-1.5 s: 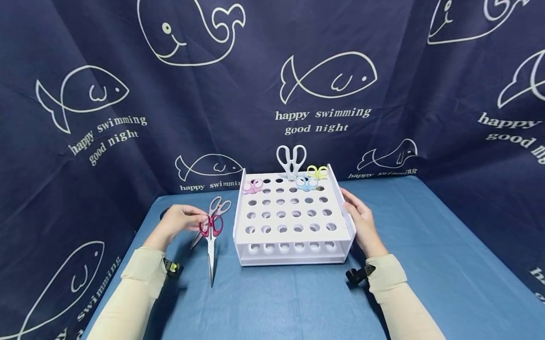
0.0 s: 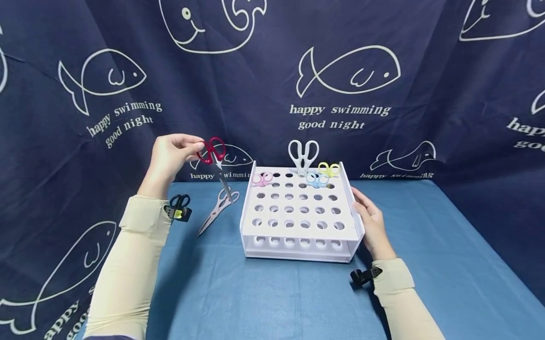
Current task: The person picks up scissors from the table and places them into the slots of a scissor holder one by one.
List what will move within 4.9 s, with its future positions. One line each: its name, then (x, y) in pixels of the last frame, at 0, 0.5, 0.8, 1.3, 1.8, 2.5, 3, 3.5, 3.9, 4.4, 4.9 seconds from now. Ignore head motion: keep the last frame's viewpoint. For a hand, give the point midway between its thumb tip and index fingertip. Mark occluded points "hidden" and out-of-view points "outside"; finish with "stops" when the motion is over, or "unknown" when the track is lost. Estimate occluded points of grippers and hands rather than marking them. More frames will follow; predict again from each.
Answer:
red-handled scissors: (216, 161) (229, 147) (248, 142) (264, 144) (271, 148) (275, 156) (276, 163) (281, 169) (284, 173) (286, 178) (287, 183)
left hand: (208, 142) (220, 127) (238, 121) (255, 126) (262, 129) (268, 138) (268, 145) (276, 153) (281, 158) (283, 165) (286, 170)

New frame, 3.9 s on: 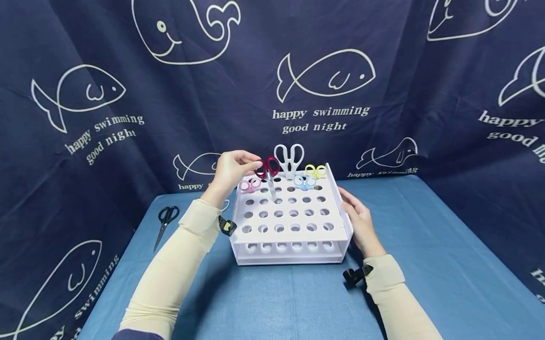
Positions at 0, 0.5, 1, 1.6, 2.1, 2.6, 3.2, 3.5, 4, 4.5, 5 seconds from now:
red-handled scissors: (269, 178) (272, 183) (273, 187) (276, 191) stops
left hand: (265, 162) (268, 170) (271, 174) (274, 180) stops

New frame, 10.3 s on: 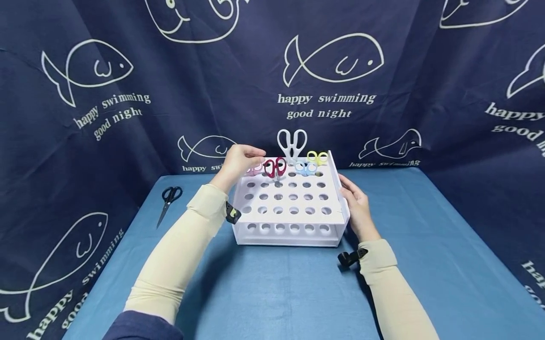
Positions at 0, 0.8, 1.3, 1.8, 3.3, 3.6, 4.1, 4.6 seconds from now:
large pale pink scissors: (217, 184) (217, 184) (217, 184) (217, 184) (217, 184) (217, 184) (217, 184) (201, 180)
left hand: (269, 156) (241, 156) (231, 160) (228, 162) (226, 177) (225, 181) (223, 184) (223, 189)

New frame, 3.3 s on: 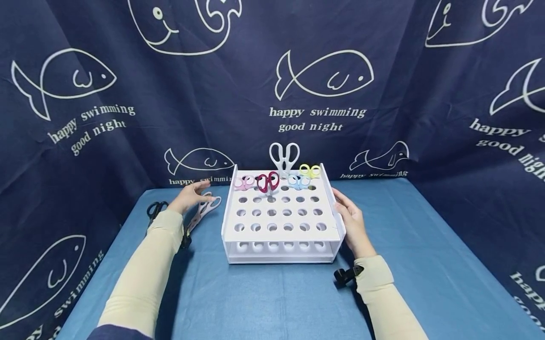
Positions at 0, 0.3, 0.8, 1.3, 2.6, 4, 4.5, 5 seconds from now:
large pale pink scissors: (200, 214) (200, 214) (200, 214) (203, 213) (195, 216) (197, 195) (193, 181) (193, 170)
left hand: (216, 190) (214, 193) (212, 197) (213, 202) (202, 195) (194, 172) (189, 160) (184, 148)

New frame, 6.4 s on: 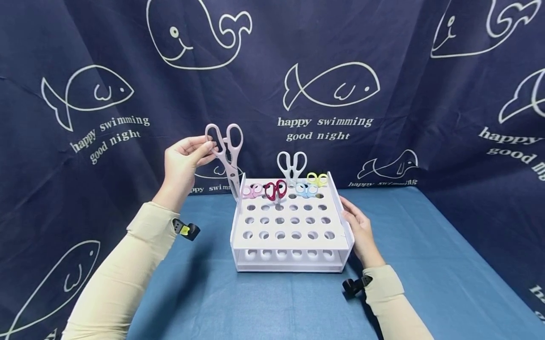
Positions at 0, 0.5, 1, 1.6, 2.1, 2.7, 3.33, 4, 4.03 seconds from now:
large pale pink scissors: (230, 166) (239, 171) (248, 181) (254, 190) (256, 195) (256, 199) (260, 205) stops
left hand: (215, 141) (224, 147) (232, 156) (237, 165) (240, 173) (240, 180) (245, 184) (250, 185) (250, 185)

